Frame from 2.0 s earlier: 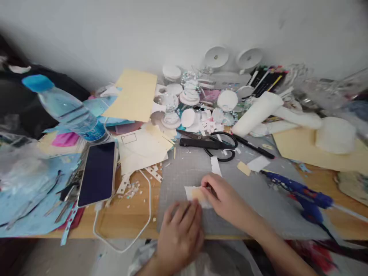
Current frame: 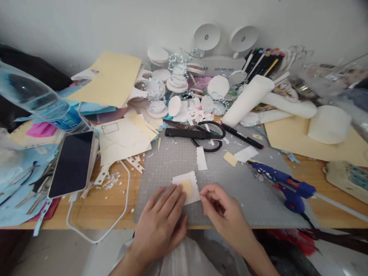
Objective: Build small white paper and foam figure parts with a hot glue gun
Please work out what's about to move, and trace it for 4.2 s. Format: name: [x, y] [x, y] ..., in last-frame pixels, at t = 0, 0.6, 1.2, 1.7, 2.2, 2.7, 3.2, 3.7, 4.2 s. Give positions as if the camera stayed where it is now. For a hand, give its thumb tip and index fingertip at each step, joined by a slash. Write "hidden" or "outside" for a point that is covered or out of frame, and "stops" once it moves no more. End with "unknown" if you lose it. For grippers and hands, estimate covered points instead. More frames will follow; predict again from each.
left hand: [184, 214]/[189, 196] [182, 207]/[187, 190] [181, 204]/[185, 187] [180, 205]/[186, 190] [182, 205]/[186, 189] [181, 207]/[185, 190] [180, 206]/[185, 189] stops
right hand: [203, 197]/[201, 198] [197, 207]/[186, 193] [199, 204]/[185, 189] [198, 207]/[186, 191] [196, 207]/[185, 190] [190, 212]/[185, 192] stops

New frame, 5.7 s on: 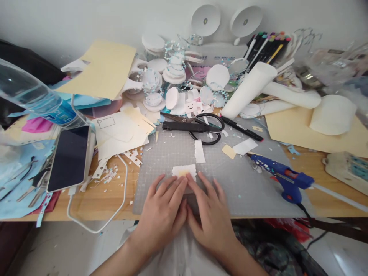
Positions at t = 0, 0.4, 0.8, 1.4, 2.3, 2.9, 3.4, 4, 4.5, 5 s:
blue hot glue gun: [286, 177] [286, 177] [288, 174] [249, 175] [291, 190] [305, 199] [279, 190] [232, 178] [229, 178] [228, 178]
narrow white paper strip: [200, 151] [200, 151] [200, 151] [200, 151] [198, 151] [178, 140] [159, 129] stops
wide white paper strip: [245, 146] [245, 146] [245, 146] [204, 169] [204, 171] [204, 164] [162, 147] stops
left hand: [185, 200]/[190, 180] [186, 193]/[191, 182] [186, 194]/[192, 182] [179, 188]/[190, 181] [200, 162]/[194, 150] [200, 151]/[204, 157] [172, 163]/[179, 148] [181, 184]/[186, 169] [181, 184]/[187, 171] [181, 184]/[187, 172]
right hand: [192, 204]/[186, 180] [272, 202]/[303, 207] [271, 177]/[281, 177] [233, 181]/[248, 199] [261, 193]/[268, 206] [272, 201]/[279, 214] [254, 193]/[262, 209] [226, 184]/[234, 198] [225, 183]/[232, 192] [225, 182]/[230, 187]

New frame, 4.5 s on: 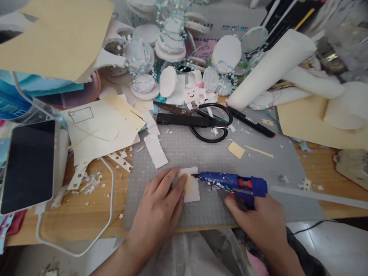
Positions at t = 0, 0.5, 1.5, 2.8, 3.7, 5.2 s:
blue hot glue gun: [237, 185] [236, 185] [236, 188] [239, 202] [234, 186] [303, 173]
right hand: [232, 190]/[238, 198] [232, 189]/[236, 193] [234, 192]/[234, 187] [239, 206]/[239, 198] [237, 189]/[236, 185] [306, 204]/[316, 204]

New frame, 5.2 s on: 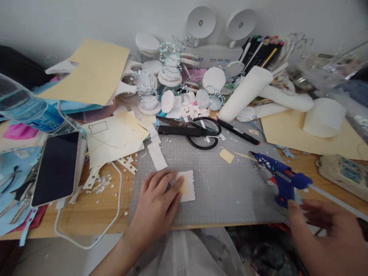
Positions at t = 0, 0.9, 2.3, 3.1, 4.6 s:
right hand: [286, 201]/[296, 201] [192, 182]/[192, 182] [196, 185]/[190, 184] [194, 184]/[186, 181] [207, 212]/[189, 195]

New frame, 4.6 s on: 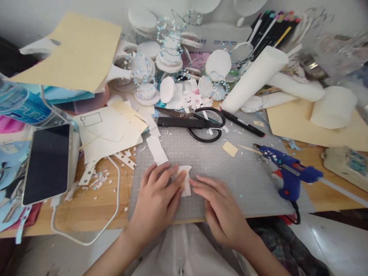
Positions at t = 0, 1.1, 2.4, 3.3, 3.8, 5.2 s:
left hand: [179, 187]/[188, 174] [180, 187]/[185, 175] [180, 188]/[187, 172] [174, 189]/[186, 172] [171, 190]/[186, 173] [167, 194]/[177, 182]
right hand: [209, 206]/[191, 190] [209, 197]/[195, 194] [193, 187]/[193, 183] [199, 204]/[195, 202] [192, 191]/[187, 190] [209, 207]/[199, 194]

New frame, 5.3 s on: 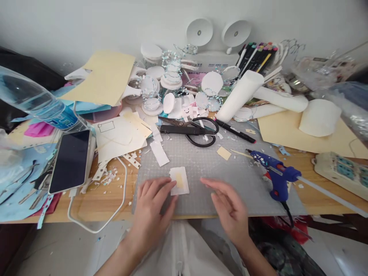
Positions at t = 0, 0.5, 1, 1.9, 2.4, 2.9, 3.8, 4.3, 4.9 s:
white paper square with yellow patch: [179, 181] [178, 177] [179, 178] [181, 175] [179, 180] [182, 183] [177, 197] [185, 197] [186, 203]
left hand: [172, 195]/[177, 184] [184, 189]/[186, 194] [185, 191]/[185, 191] [179, 175]/[181, 180] [182, 193]/[186, 183] [181, 197]/[186, 180] [175, 188]/[177, 201] [182, 200]/[187, 191] [180, 198]/[186, 196]
right hand: [213, 195]/[205, 185] [215, 193]/[207, 189] [214, 193]/[208, 189] [212, 192]/[206, 190] [192, 180]/[184, 173] [199, 174]/[191, 169] [189, 197]/[188, 193] [199, 202]/[199, 203] [196, 211]/[195, 192]

